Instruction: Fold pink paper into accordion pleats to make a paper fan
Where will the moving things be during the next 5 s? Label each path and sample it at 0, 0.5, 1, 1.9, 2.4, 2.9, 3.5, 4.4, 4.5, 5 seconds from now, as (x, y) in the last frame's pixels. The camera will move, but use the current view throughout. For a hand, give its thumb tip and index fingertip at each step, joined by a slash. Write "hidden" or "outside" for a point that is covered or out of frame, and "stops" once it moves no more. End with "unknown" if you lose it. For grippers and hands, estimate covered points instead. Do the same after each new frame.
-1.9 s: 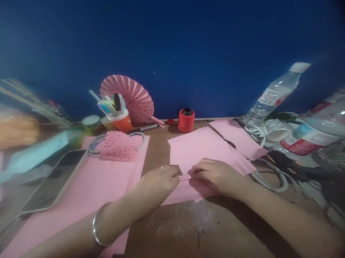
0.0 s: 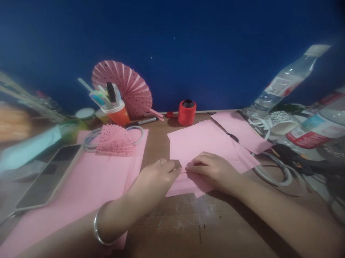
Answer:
pleated pink paper sheet: (184, 182) (188, 181) (183, 181) (186, 181) (180, 172) (181, 171) (188, 170) (186, 160) (186, 160) (186, 164)
left hand: (169, 176)/(181, 172) (164, 179)/(177, 173) (164, 180)/(173, 177) (152, 186)/(151, 189) (176, 170)/(178, 164) (180, 166)/(181, 166) (180, 163)/(181, 164) (173, 156)/(175, 152) (175, 156)/(179, 150) (187, 152)/(196, 143)
right hand: (193, 173)/(187, 170) (209, 165)/(211, 171) (199, 181)/(185, 173) (216, 168)/(217, 170) (190, 169)/(192, 166) (191, 165)/(188, 166) (203, 160)/(202, 162) (209, 147)/(207, 144) (205, 148)/(202, 141) (201, 151)/(198, 143)

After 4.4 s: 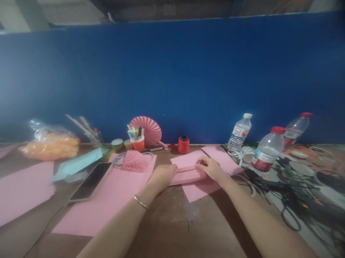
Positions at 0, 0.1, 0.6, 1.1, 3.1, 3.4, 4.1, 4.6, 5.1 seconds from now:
pleated pink paper sheet: (183, 175) (183, 175) (181, 172) (182, 175) (176, 158) (195, 152) (200, 156) (198, 159) (188, 164)
left hand: (174, 171)/(176, 169) (176, 172)/(179, 169) (182, 163)/(187, 160) (182, 165)/(186, 161) unknown
right hand: (197, 165)/(196, 164) (194, 165)/(193, 162) (189, 163)/(188, 160) (187, 165)/(187, 162) (174, 180)/(172, 178) (185, 166)/(184, 167) (189, 163)/(188, 165) (189, 163)/(188, 160) (203, 155)/(205, 153)

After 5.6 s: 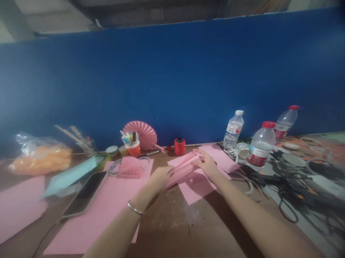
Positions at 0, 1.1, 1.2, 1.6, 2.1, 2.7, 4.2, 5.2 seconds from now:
pleated pink paper sheet: (182, 171) (180, 180) (180, 181) (182, 185) (183, 183) (184, 183) (183, 177) (180, 186)
left hand: (174, 171)/(177, 172) (177, 175)/(176, 180) (178, 177)/(177, 180) (178, 179)/(179, 182) (176, 178)/(176, 182) (177, 179)/(178, 178) (172, 175)/(171, 179) (173, 185)/(174, 181)
right hand: (194, 161)/(194, 150) (187, 170)/(186, 165) (186, 173)/(186, 170) (186, 176)/(187, 180) (192, 172)/(194, 177) (194, 175)/(198, 181) (194, 168)/(197, 172) (191, 178)/(194, 181)

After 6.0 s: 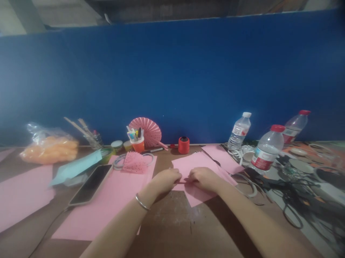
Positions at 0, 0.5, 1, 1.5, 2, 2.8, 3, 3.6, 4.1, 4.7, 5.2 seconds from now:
pleated pink paper sheet: (182, 185) (181, 185) (182, 184) (184, 179) (184, 179) (183, 174) (182, 166) (181, 181) (181, 189) (194, 170) (186, 173)
left hand: (177, 181)/(176, 184) (177, 184)/(179, 181) (179, 183)/(179, 182) (177, 178)/(178, 178) (172, 179)/(172, 178) (181, 173)/(183, 171) (183, 164)/(187, 165) (187, 170)/(188, 176) (192, 178)/(195, 184) (186, 182)/(187, 187) (171, 167)/(170, 171)
right hand: (189, 181)/(188, 184) (185, 183)/(188, 183) (186, 181)/(185, 182) (194, 174)/(194, 176) (200, 171)/(201, 173) (194, 161)/(193, 163) (189, 162)/(187, 161) (186, 167)/(187, 163) (191, 161)/(190, 163) (212, 149)/(213, 152) (201, 168)/(204, 169)

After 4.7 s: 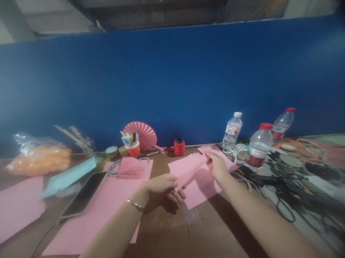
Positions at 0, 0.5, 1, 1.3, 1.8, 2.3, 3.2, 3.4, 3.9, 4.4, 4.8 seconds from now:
pleated pink paper sheet: (190, 172) (182, 175) (184, 181) (181, 182) (182, 180) (180, 182) (180, 180) (180, 180) (182, 179) stops
left hand: (182, 184)/(183, 189) (167, 171)/(167, 175) (181, 184)/(179, 185) (181, 182)/(179, 184) (178, 179)/(177, 182) (171, 186)/(172, 186) (167, 181)/(164, 184) (166, 182)/(164, 182) (175, 184)/(178, 185) (181, 189)/(186, 179) (182, 190)/(187, 178)
right hand: (206, 150)/(208, 153) (197, 169)/(200, 170) (194, 175)/(194, 177) (184, 183)/(187, 184) (187, 178)/(188, 181) (191, 182)/(188, 181) (194, 176)/(198, 179) (195, 176)/(198, 179) (196, 176)/(197, 178) (192, 177)/(195, 178) (199, 178)/(202, 176)

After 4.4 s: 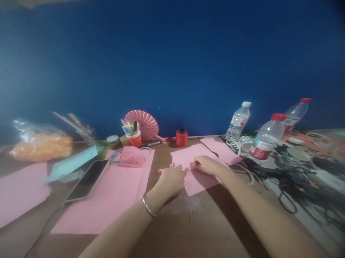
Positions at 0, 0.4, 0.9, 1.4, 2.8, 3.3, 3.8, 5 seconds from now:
pleated pink paper sheet: (185, 169) (185, 169) (184, 167) (180, 169) (177, 170) (185, 170) (184, 179) (187, 167)
left hand: (182, 179)/(188, 169) (183, 179)/(189, 168) (182, 180)/(182, 177) (171, 171)/(170, 174) (170, 185)/(168, 171) (167, 174)/(167, 172) (179, 171)/(175, 170) (188, 169)/(187, 174)
right hand: (193, 167)/(196, 168) (200, 168)/(203, 166) (191, 152)/(194, 162) (189, 153)/(192, 164) (189, 170)/(189, 171) (204, 167)/(206, 167) (200, 149)/(203, 158) (183, 161)/(185, 173)

